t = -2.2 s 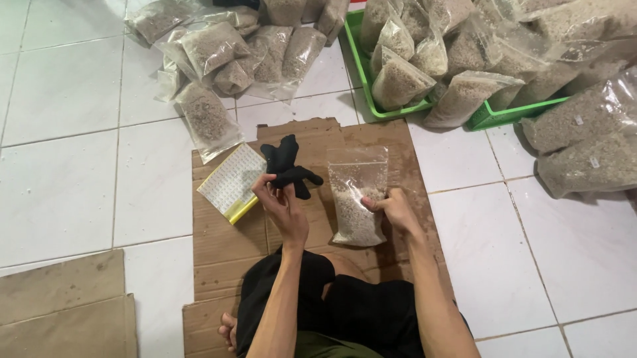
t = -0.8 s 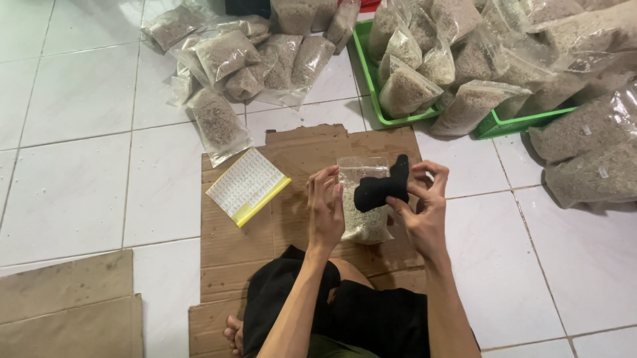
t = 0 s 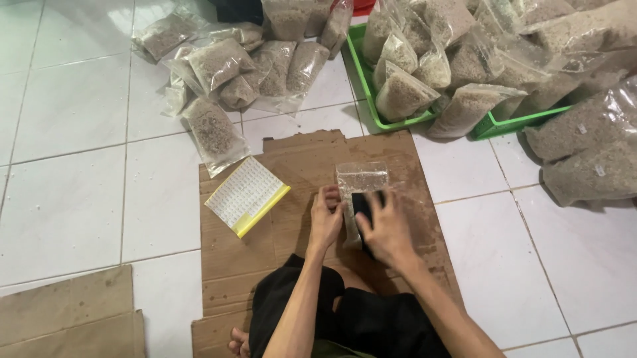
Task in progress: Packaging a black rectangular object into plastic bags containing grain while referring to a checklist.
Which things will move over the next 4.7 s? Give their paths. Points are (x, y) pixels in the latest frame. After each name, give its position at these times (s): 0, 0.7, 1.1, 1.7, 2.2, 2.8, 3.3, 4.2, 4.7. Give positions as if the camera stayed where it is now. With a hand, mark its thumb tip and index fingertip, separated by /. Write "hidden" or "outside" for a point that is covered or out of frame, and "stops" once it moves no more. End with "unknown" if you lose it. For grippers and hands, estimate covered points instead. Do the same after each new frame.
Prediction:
black cloth: (367, 214) (365, 200) (372, 194) (363, 210) (367, 183) (365, 212) (360, 186) (389, 216) (369, 203)
left hand: (346, 203)/(338, 188) (342, 207)/(336, 189) (345, 206)/(335, 190) (342, 206)/(335, 191) (346, 204)/(336, 192) (343, 206)/(333, 196) (340, 207)/(333, 196) (346, 201)/(338, 192) (367, 204)/(358, 187)
right hand: (356, 217)/(365, 194) (348, 208)/(347, 183) (362, 203)/(359, 183) (358, 226)/(348, 199) (354, 189)/(351, 167) (359, 225)/(355, 200) (340, 194)/(338, 172) (390, 208)/(384, 190) (381, 186)/(381, 169)

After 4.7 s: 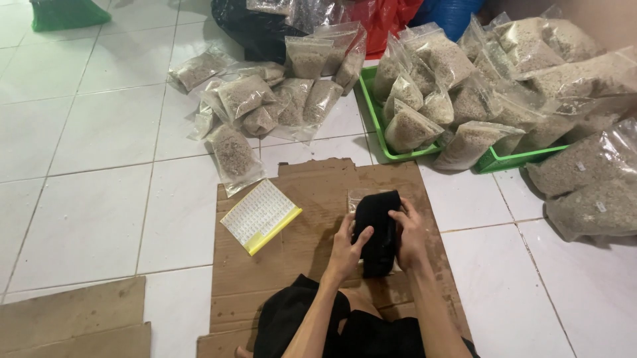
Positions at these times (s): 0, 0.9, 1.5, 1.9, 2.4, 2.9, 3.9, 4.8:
black cloth: (377, 229) (370, 236) (372, 236) (373, 238) (378, 239) (378, 239) (372, 215) (373, 238)
left hand: (375, 230)/(367, 214) (345, 231)/(352, 230) (355, 238)/(358, 218) (360, 235)/(358, 217) (360, 235)/(362, 218) (359, 236)/(361, 219) (353, 233)/(345, 217) (350, 234)/(344, 219)
right hand: (389, 213)/(390, 197) (376, 234)/(380, 218) (376, 244)/(372, 221) (388, 232)/(378, 228) (398, 230)/(387, 225) (398, 232)/(392, 226) (362, 236)/(357, 213) (366, 271)/(359, 238)

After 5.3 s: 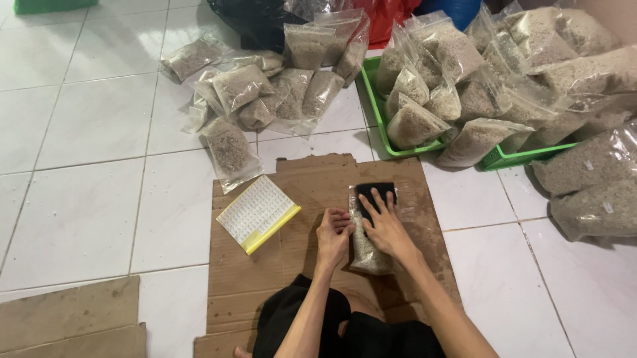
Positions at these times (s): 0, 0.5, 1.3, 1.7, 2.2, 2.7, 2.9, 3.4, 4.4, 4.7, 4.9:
black cloth: (376, 202) (373, 234) (367, 200) (368, 225) (382, 254) (350, 207) (324, 205) (319, 208) (380, 245) (382, 218) (362, 204)
clear zip bag of grain: (372, 230) (375, 230) (372, 233) (374, 228) (374, 229) (374, 231) (372, 231) (372, 227) (403, 222) (395, 225) (375, 224)
left hand: (353, 228)/(346, 213) (347, 233)/(342, 213) (352, 229)/(342, 213) (347, 230)/(338, 211) (351, 229)/(343, 213) (342, 221)/(336, 194) (327, 215)/(303, 195) (327, 215)/(302, 192) (375, 257)/(388, 222) (379, 238)/(387, 195) (365, 218)/(368, 183)
right hand: (365, 221)/(364, 196) (368, 270)/(361, 238) (359, 223)/(351, 197) (370, 255)/(353, 228) (400, 286)/(372, 256) (362, 215)/(349, 200) (369, 218)/(370, 206) (351, 237)/(375, 203) (396, 216)/(411, 181) (389, 214)/(398, 182) (368, 227)/(371, 186)

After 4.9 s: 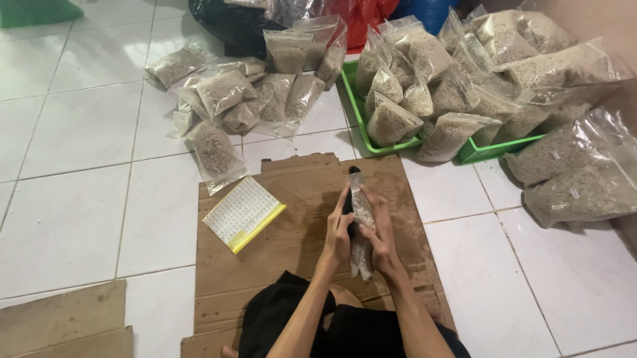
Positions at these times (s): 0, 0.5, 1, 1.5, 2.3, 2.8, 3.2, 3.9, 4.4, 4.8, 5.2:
black cloth: (349, 204) (375, 244) (355, 224) (367, 247) (360, 230) (360, 217) (388, 250) (362, 262) (370, 222) (382, 178) (384, 177)
clear zip bag of grain: (361, 223) (406, 208) (368, 220) (391, 209) (458, 222) (463, 228) (456, 225) (461, 227) (482, 229) (474, 230) (464, 220)
left hand: (352, 218)/(354, 183) (368, 248)/(382, 219) (358, 225)/(361, 192) (364, 242)/(378, 221) (379, 255)/(364, 218) (359, 233)/(358, 197) (394, 275)/(401, 240) (383, 283)/(381, 249) (374, 243)/(372, 204) (395, 210)/(404, 175) (382, 183)/(382, 153)
right hand: (355, 226)/(357, 186) (393, 207)/(414, 176) (359, 228)/(367, 186) (382, 218)/(404, 178) (440, 222)/(498, 215) (438, 219)/(507, 229) (439, 219)/(499, 223) (444, 221)/(501, 226) (463, 225)/(520, 237) (458, 226)/(513, 237) (443, 222)/(497, 221)

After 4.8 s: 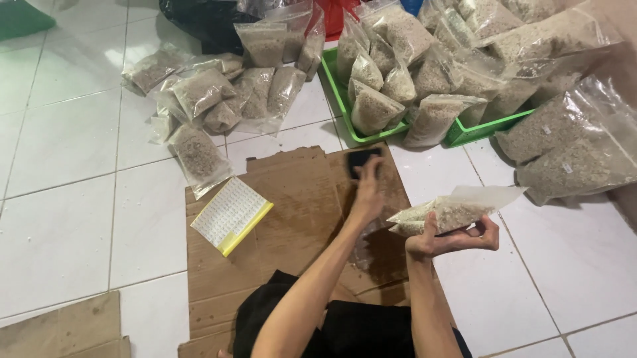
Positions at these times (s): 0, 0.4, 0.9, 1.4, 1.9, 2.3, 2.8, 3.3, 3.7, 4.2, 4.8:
black cloth: (362, 164) (360, 164) (273, 198) (283, 198) (339, 207) (334, 199) (327, 192) (338, 199) (320, 197) (339, 216) (323, 201)
clear zip bag of grain: (450, 212) (441, 202) (352, 212) (339, 212) (335, 212) (336, 211) (334, 211) (337, 212) stops
left hand: (378, 196)/(383, 160) (358, 170)/(355, 139) (272, 211)/(251, 188) (280, 210)/(261, 187) (327, 212)/(323, 191) (320, 207)/(313, 199) (317, 215)/(309, 199) (322, 216)/(306, 202) (316, 218)/(305, 202) stops
right hand: (434, 209)/(490, 216) (422, 206)/(475, 201) (340, 216)/(367, 184) (348, 206)/(363, 189) (350, 210)/(356, 180) (324, 208)/(330, 184) (320, 208)/(317, 185) (337, 212)/(333, 191) (317, 213)/(313, 190) (340, 233)/(334, 208) (324, 217)/(317, 194)

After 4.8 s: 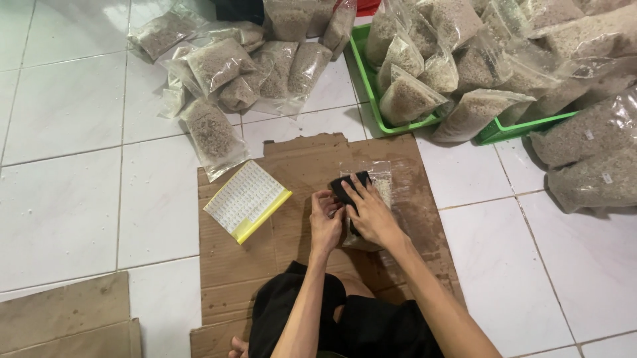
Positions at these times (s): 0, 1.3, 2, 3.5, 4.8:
black cloth: (351, 193) (418, 236) (428, 249) stops
clear zip bag of grain: (366, 206) (386, 206) stops
left hand: (343, 211)/(331, 193) (364, 200)/(353, 182) (362, 202)/(358, 181) stops
right hand: (351, 209)/(344, 184) (412, 219)/(419, 205) (412, 201)/(407, 199) (414, 193)/(434, 218) (413, 194)/(432, 217)

